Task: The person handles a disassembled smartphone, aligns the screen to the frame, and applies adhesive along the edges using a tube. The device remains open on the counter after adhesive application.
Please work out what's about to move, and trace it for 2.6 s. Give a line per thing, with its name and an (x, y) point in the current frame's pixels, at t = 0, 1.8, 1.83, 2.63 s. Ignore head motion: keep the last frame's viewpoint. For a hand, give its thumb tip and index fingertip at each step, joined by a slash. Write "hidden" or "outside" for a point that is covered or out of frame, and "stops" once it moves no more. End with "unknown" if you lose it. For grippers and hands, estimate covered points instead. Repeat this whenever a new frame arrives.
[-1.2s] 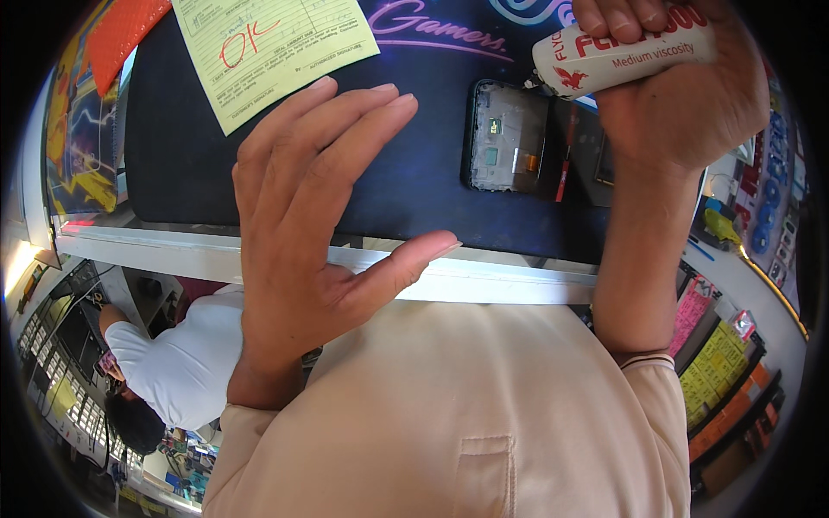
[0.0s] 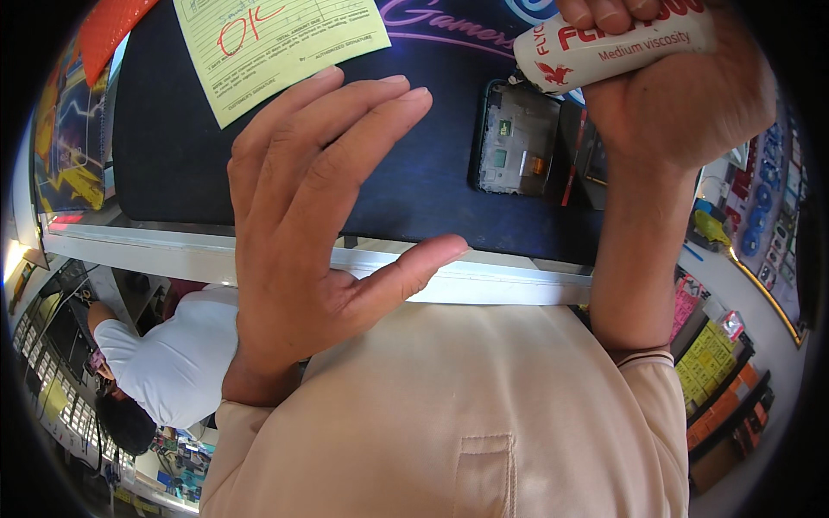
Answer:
white adhesive tube with red lettering: (609, 45) (686, 277) (686, 277) (695, 274)
black smartphone: (538, 142) (562, 132) (561, 133) (537, 123)
left hand: (426, 241)/(414, 106) (583, 184)/(627, 113) (580, 186)/(624, 114) (509, 235)/(559, 156)

